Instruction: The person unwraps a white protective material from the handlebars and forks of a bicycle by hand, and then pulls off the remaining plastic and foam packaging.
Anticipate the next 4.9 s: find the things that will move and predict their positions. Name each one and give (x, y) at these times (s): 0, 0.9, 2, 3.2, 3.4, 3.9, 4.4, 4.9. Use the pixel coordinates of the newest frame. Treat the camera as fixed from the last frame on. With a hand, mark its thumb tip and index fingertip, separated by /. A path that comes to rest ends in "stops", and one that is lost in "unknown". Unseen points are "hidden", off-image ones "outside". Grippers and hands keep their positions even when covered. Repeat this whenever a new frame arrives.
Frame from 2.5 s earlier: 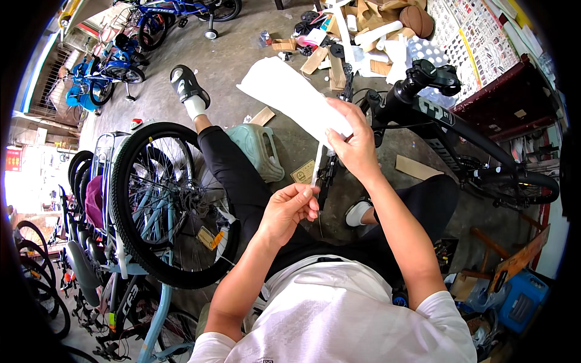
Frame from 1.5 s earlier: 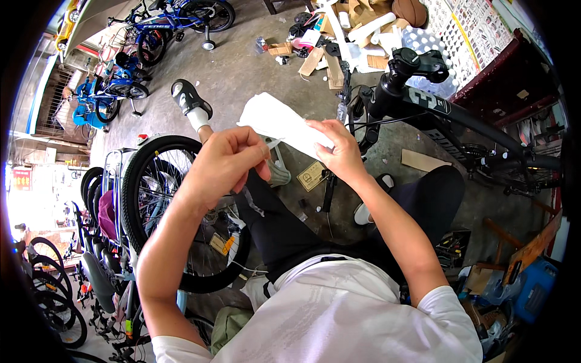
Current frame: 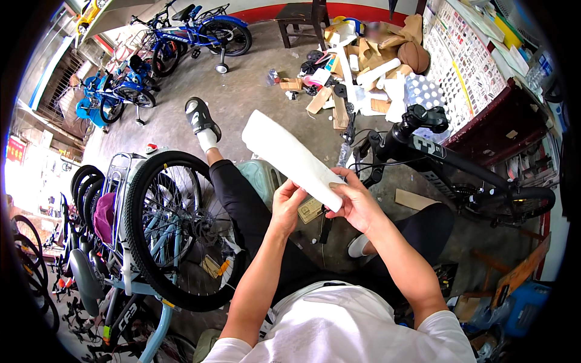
white foam wrapping sheet: (292, 159) (337, 147) (309, 161) (319, 175) stops
left hand: (305, 186)/(307, 182) (325, 185)/(324, 187) (308, 174)/(309, 177) (307, 187)/(304, 191) (298, 185)/(301, 191) (286, 185)/(291, 198) (295, 185)/(302, 197) (300, 182)/(311, 186)
right hand: (335, 184)/(331, 173) (342, 185)/(340, 173) (328, 193)/(345, 160) (323, 198)/(329, 168) (329, 196)/(328, 172) (328, 201)/(326, 180) (328, 197)/(325, 167) (324, 188)/(322, 178)

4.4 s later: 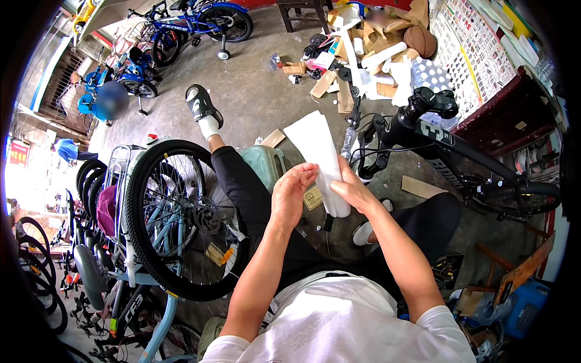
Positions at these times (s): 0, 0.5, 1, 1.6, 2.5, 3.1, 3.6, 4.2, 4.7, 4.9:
white foam wrapping sheet: (320, 161) (321, 161) (317, 170) (324, 167) (308, 198) hidden hidden hidden hidden hidden
black bicycle handlebar: (349, 141) (349, 141) (349, 141) (349, 141) (349, 141) (349, 141) (349, 141) (342, 154) (326, 150) (284, 136)
clear plastic wrap: (348, 143) (348, 143) (348, 143) (348, 143) (348, 143) (348, 143) (348, 143) (339, 158) (321, 159) (278, 141)
left hand: (297, 171)/(303, 185) (302, 168)/(314, 173) (300, 176)/(308, 180) (304, 178)/(308, 183) (303, 203)/(304, 205) (340, 28)/(330, 20) (322, 205)/(314, 202) (333, 215)/(326, 215) (341, 213)/(337, 219) (320, 210)/(314, 214)
right hand: (332, 184)/(329, 153) (327, 175)/(326, 164) (325, 184)/(321, 173) (326, 172)/(324, 168) (344, 220)/(341, 202) (345, 217)/(349, 205) (344, 229)/(346, 217) (350, 226)/(350, 213) (346, 214)/(348, 206) (339, 199)/(342, 198)

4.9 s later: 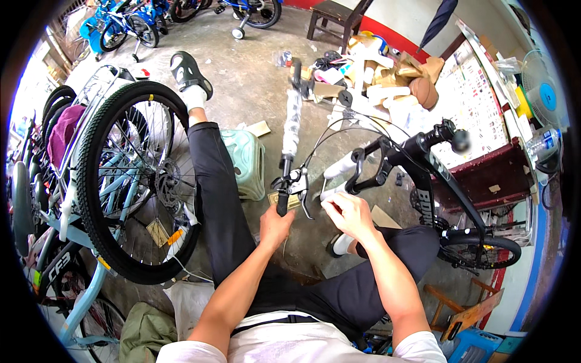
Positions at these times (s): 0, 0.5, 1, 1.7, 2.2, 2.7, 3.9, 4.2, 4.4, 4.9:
black bicycle handlebar: (292, 123) (296, 107) (312, 110) (302, 111) stops
clear plastic wrap: (292, 123) (295, 109) (310, 113) (298, 115) (300, 125) (316, 147) (324, 144) (370, 144) (386, 139) (422, 123)
left hand: (294, 213)/(286, 217) (301, 221)/(295, 231) (296, 221)/(291, 225) (296, 224)/(289, 227) (293, 218)/(286, 225) stops
right hand: (326, 205)/(329, 205) (328, 196)/(333, 203) (294, 178)/(309, 192) (296, 177)/(304, 191) (304, 181)/(309, 199) (380, 157)/(368, 190) (340, 150)/(339, 153) (382, 138)/(379, 143) (405, 138)/(400, 140) (467, 113)/(458, 113)

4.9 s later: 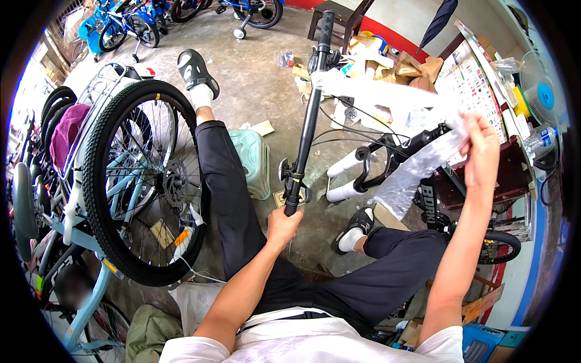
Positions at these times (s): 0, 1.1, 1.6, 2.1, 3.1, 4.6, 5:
black bicycle handlebar: (311, 113) (326, 132) (320, 127) (310, 126) (311, 120) (275, 123) (302, 163)
clear plastic wrap: (425, 123) (406, 80) hidden hidden hidden hidden hidden
left hand: (302, 210)/(296, 220) (308, 229)/(301, 236) (304, 228)/(297, 235) (295, 217)/(288, 224) (288, 218)/(272, 227) (278, 224)/(274, 226) (296, 228)/(294, 233)
right hand: (469, 114)/(461, 114) (434, 59)/(438, 58) (395, 70)/(397, 74) (305, 166)/(311, 157) (333, 119)/(327, 117) (311, 150)/(310, 149) (368, 156)/(368, 152)

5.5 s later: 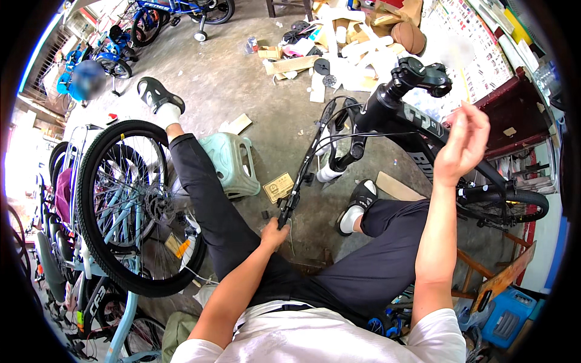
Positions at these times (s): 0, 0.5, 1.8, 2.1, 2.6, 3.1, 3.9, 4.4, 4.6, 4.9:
black bicycle handlebar: (309, 156) (312, 143) stops
left hand: (288, 226)/(278, 225) (300, 200)/(300, 196) (322, 178)/(320, 178) (330, 175)/(327, 176) (330, 179)/(328, 179) (334, 178)/(336, 180) (331, 186)/(331, 187) (321, 186)/(322, 184) (321, 185)/(321, 183) (326, 175)/(326, 169)
right hand: (459, 115)/(460, 105) (353, 205)/(356, 195) (330, 219)/(330, 221) (334, 221)/(334, 223) (333, 222)/(333, 225) (327, 231)/(331, 231) (339, 208)/(337, 212) (329, 177)/(327, 178) (334, 183)/(330, 185) (342, 189)/(337, 193)

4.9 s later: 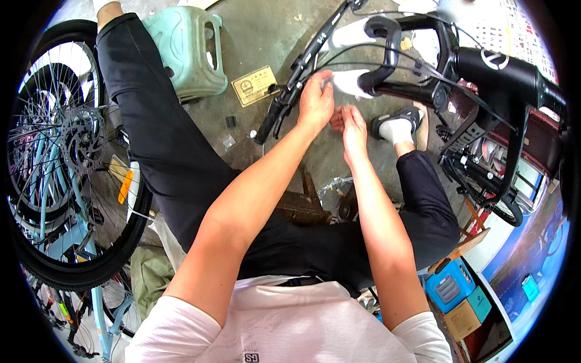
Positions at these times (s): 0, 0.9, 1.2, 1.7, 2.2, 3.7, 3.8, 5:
left hand: (327, 83)/(327, 74) (350, 70)/(349, 63) (332, 68)/(337, 68) (316, 105)/(319, 103) (323, 114)/(331, 124) (325, 169)/(354, 153) (325, 171)/(354, 157) (342, 126)/(339, 105)
right hand: (344, 107)/(335, 109) (363, 51)/(356, 51) (370, 59)/(363, 58) (340, 108)/(331, 104) (339, 116)/(334, 116) (365, 119)/(360, 119) (369, 118)/(363, 118) (405, 116)/(402, 113)

